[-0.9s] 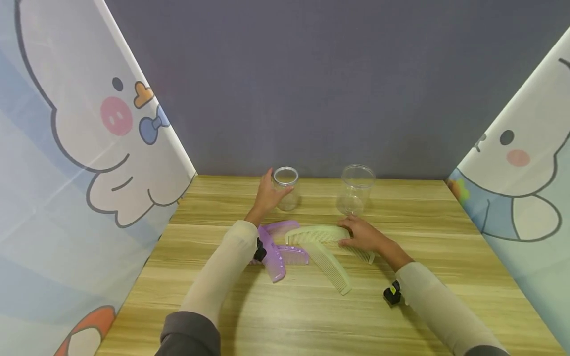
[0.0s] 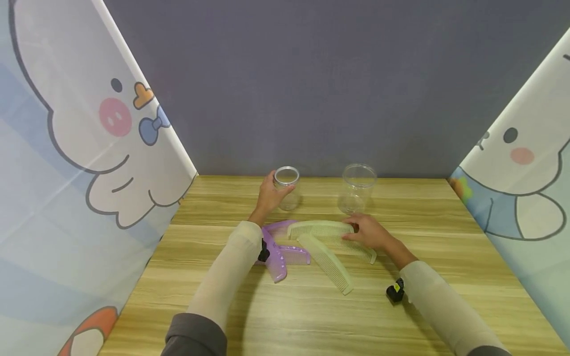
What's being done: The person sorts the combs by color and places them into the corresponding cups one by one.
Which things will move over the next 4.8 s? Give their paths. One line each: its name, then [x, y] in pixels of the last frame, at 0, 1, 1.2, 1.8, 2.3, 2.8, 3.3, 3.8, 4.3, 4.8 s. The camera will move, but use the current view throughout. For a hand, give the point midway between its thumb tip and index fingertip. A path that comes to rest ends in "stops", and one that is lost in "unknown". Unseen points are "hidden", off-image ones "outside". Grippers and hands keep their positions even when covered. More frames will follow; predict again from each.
light green comb: [321, 228] [324, 198] [324, 191] [318, 179] [313, 175] [305, 172] [305, 174] [301, 171] [287, 184] [287, 184]
right hand: [343, 234] [350, 206] [351, 199] [342, 188] [332, 175] [328, 163] [325, 170] [319, 166] [317, 178] [330, 199]

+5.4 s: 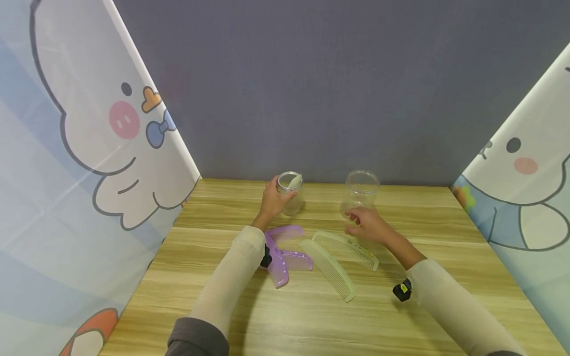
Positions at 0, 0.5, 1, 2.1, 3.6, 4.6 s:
light green comb: [347, 246] [347, 246] [346, 246] [346, 242] [348, 230] [342, 201]
right hand: [347, 225] [357, 242] [364, 258] [365, 253] [369, 236] [364, 204]

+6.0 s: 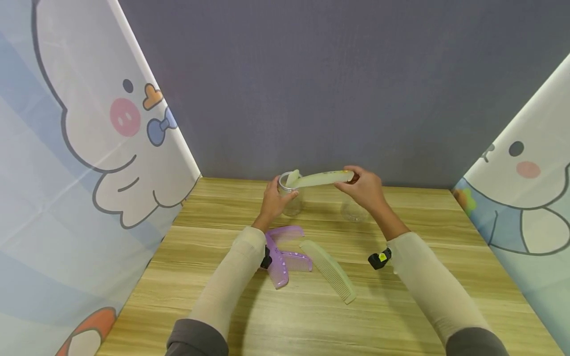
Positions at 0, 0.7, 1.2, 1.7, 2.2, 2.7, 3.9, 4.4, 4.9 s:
light green comb: [322, 179] [305, 172] [294, 187] hidden hidden hidden hidden hidden hidden
light green comb: [330, 270] [330, 270] [330, 270] [330, 270] [330, 270] [330, 270] [332, 266] [336, 258] [338, 256]
right hand: [340, 176] [323, 171] [323, 182] [329, 208] [335, 231] [338, 255] [345, 284] [350, 276] [361, 279]

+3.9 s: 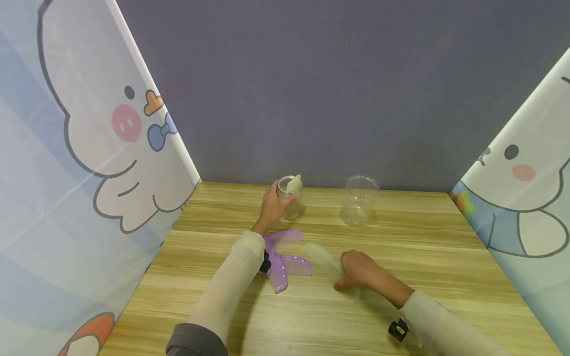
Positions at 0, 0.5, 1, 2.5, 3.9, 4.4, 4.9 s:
light green comb: [330, 269] [334, 261] [337, 259] [343, 230] [324, 183] [316, 182] [308, 181]
right hand: [343, 287] [349, 279] [360, 281] [358, 229] [343, 181] [330, 178] [318, 175]

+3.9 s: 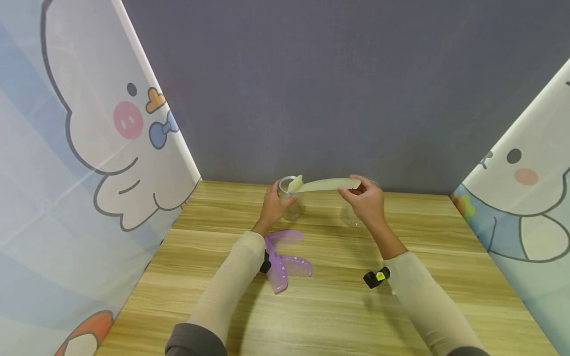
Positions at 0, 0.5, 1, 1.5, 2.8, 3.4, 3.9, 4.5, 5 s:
light green comb: [326, 184] [317, 183] [309, 182] [302, 179] [292, 192] hidden hidden hidden hidden
left hand: [288, 189] [288, 189] [288, 189] [288, 189] [275, 195] [262, 230] [257, 244] [256, 248] [257, 251]
right hand: [345, 182] [332, 179] [320, 176] [308, 179] [346, 165] [372, 173] [375, 186] stops

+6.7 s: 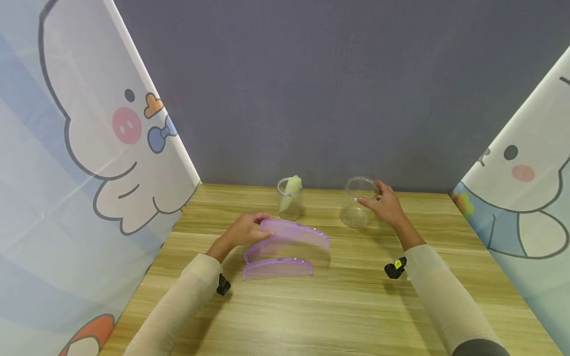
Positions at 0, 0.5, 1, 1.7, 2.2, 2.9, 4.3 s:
purple comb: [296, 232] [302, 218] [311, 207] [321, 194] [329, 191] [339, 190] [354, 198]
left hand: [271, 231] [276, 221] [285, 211] [297, 200] [308, 196] [319, 192] [325, 204]

